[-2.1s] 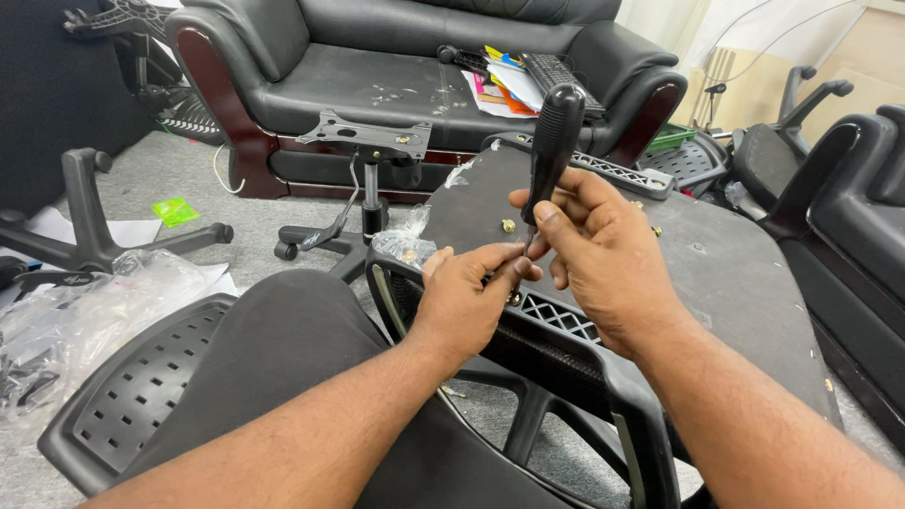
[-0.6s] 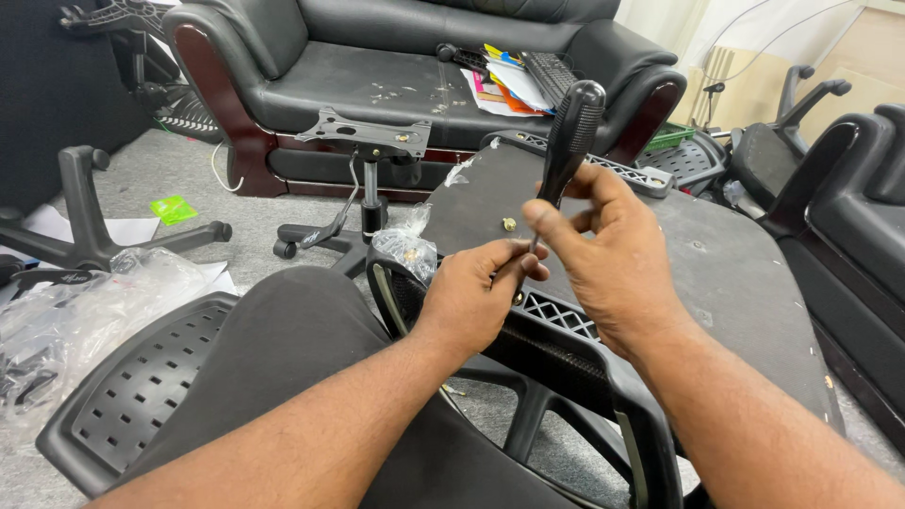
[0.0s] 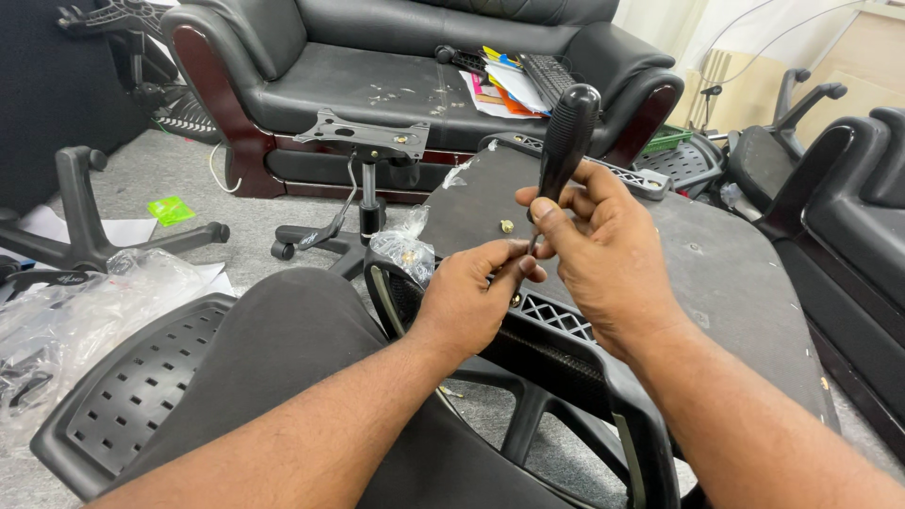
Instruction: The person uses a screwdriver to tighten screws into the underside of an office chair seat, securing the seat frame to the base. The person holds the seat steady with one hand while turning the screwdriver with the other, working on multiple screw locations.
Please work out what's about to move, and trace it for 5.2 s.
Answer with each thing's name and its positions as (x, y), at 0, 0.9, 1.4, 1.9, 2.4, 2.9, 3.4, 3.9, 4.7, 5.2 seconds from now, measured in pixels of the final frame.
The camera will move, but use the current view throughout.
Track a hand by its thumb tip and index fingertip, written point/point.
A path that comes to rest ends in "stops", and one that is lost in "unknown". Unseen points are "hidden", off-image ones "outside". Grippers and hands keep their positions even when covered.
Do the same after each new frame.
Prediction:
right hand: (534, 202)/(539, 171) (538, 204)/(536, 184) (548, 200)/(545, 166) (533, 211)/(539, 188) (531, 212)/(539, 186) (546, 211)/(547, 183) (538, 210)/(543, 200) (539, 203)/(542, 172) (541, 198)/(538, 176) (536, 214)/(550, 206)

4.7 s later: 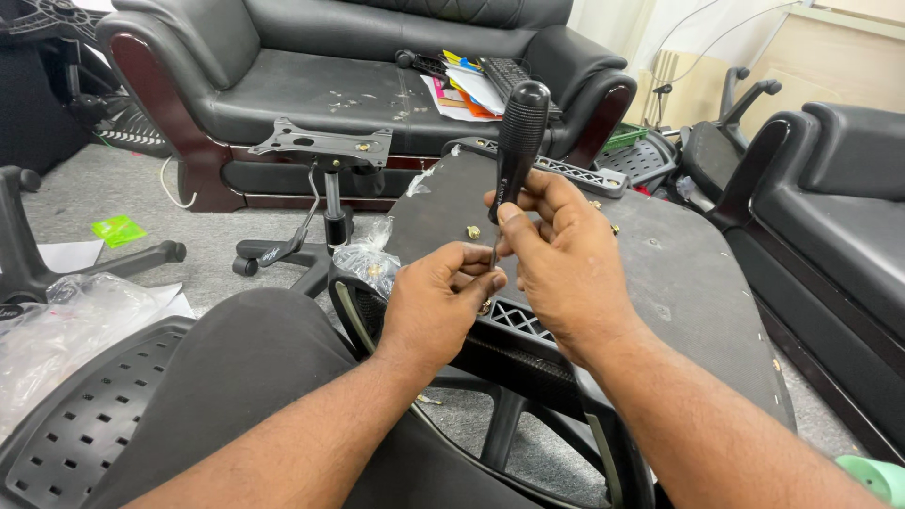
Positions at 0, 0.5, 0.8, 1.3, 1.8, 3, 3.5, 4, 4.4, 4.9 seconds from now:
black-handled screwdriver: (512, 173) (526, 175) (509, 177) (515, 170) (510, 171) (523, 169) (538, 170) (592, 165) (623, 165) (706, 189)
brass screw: (485, 307) (473, 307) (476, 310) (473, 311) (472, 313) (472, 312) (472, 308) (474, 310) (520, 304) (589, 296)
left hand: (502, 276)/(496, 261) (493, 274)/(497, 259) (499, 278)/(487, 264) (503, 275)/(493, 266) (503, 270)/(498, 263) (510, 271)/(495, 266) (508, 281)/(506, 266) (503, 302)/(482, 300) (517, 258)/(511, 256) (464, 240)/(457, 221)
right hand: (499, 205)/(495, 182) (496, 220)/(510, 211) (481, 223)/(493, 199) (497, 203)/(496, 179) (502, 207)/(490, 186) (510, 206)/(502, 186) (503, 211)/(516, 188) (562, 188)/(562, 176) (592, 190)/(593, 177) (669, 202)/(671, 196)

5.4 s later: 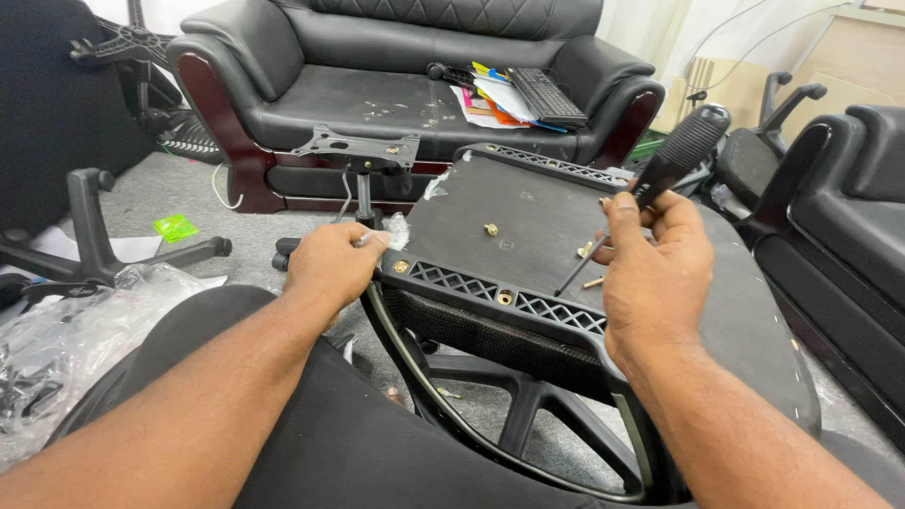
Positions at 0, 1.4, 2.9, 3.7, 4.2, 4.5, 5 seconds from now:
black-handled screwdriver: (655, 184) (672, 229) (501, 212) (491, 209) (506, 213) (511, 219) (496, 214)
office chair seat with armrests: (608, 283) (612, 265) (598, 272) stops
brass screw: (400, 266) (400, 266) (451, 329) (452, 333) (451, 333) (441, 329) (438, 324)
left hand: (384, 238)/(375, 244) (394, 235)/(395, 261) (426, 248)/(416, 246) (445, 226)/(417, 257) (470, 271)/(449, 288) (466, 265)/(454, 295) (467, 265)/(448, 297)
right hand: (619, 197)/(622, 194) (635, 250)/(636, 232) (483, 243)/(483, 227) (461, 245)/(476, 231) (502, 156)/(519, 106) (569, 112)/(539, 120) (529, 104)/(501, 122)

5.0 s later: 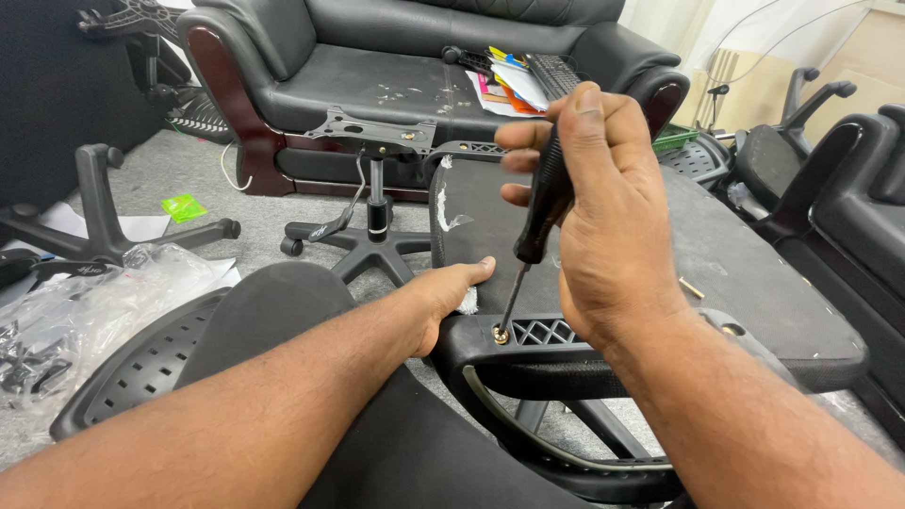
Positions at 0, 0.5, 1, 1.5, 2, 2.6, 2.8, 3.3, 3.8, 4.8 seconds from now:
black-handled screwdriver: (542, 212) (549, 214) (553, 216) (566, 219) (553, 220) (559, 217) (547, 210) (538, 206) (552, 207) (528, 204)
left hand: (489, 262)/(465, 294) (490, 262)/(473, 295) (490, 264)/(471, 295) (492, 263)/(469, 297) (490, 263)/(465, 295) (492, 261)/(467, 294) (493, 262)/(462, 293) (493, 261)/(475, 294) (485, 218)/(461, 200) (582, 192)/(575, 109)
right hand: (590, 93)/(552, 113) (603, 93)/(571, 120) (639, 104)/(555, 132) (733, 82)/(583, 113) (640, 91)/(566, 138) (631, 112)/(559, 146) (607, 136)/(544, 152) (594, 160)/(545, 166) (616, 158)/(542, 157) (593, 166)/(555, 161)

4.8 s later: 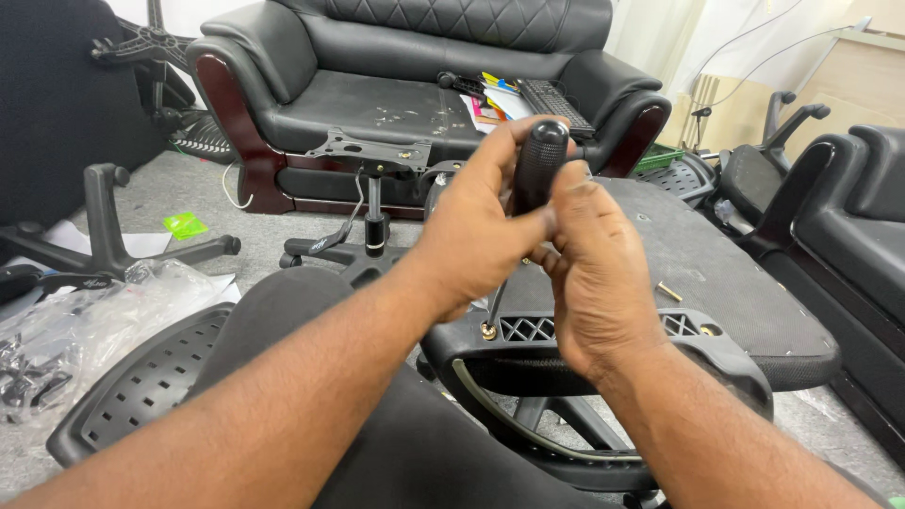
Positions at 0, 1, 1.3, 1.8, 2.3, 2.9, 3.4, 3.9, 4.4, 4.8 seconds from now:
left hand: (571, 201)/(564, 127) (540, 203)/(545, 156) (529, 203)/(546, 163) (527, 226)/(543, 190) (519, 238)/(545, 227) (524, 254)/(529, 223) (517, 253)/(516, 226) (507, 262)/(509, 217) (512, 254)/(515, 198) (519, 255)/(518, 217)
right hand: (581, 178)/(547, 174) (584, 161)/(567, 161) (578, 167)/(568, 153) (563, 168)/(568, 153) (567, 171)/(577, 130) (525, 192)/(566, 142) (502, 219)/(528, 184) (505, 224)/(534, 177) (508, 219)/(521, 196) (508, 234)/(513, 223)

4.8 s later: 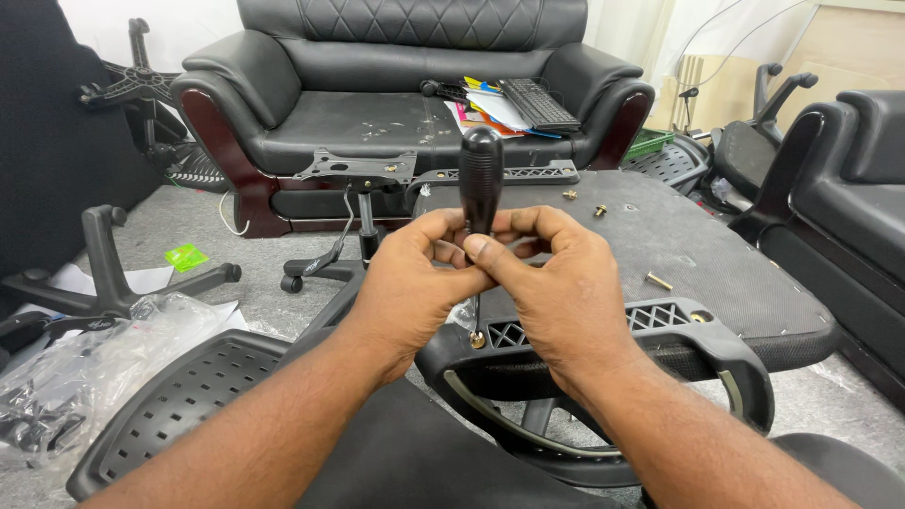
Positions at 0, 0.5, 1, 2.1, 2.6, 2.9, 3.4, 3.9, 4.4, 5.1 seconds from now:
black-handled screwdriver: (479, 219) (496, 222) (482, 218) (485, 226) (487, 221) (480, 222) (503, 222) (482, 214) (493, 213) (508, 210)
left hand: (495, 266)/(492, 227) (501, 262)/(494, 230) (487, 267)/(488, 230) (483, 269)/(496, 214) (495, 265)/(496, 217) (499, 271)/(486, 227) (492, 266)/(490, 233) (492, 263)/(482, 218) (493, 266)/(482, 218) (486, 301)/(479, 257)
right hand: (480, 248)/(486, 235) (478, 250)/(497, 235) (474, 246)/(503, 214) (482, 238)/(498, 191) (474, 237)/(500, 189) (475, 244)/(497, 206) (471, 239)/(500, 220) (477, 234)/(499, 199) (482, 247)/(490, 217) (497, 223)/(513, 187)

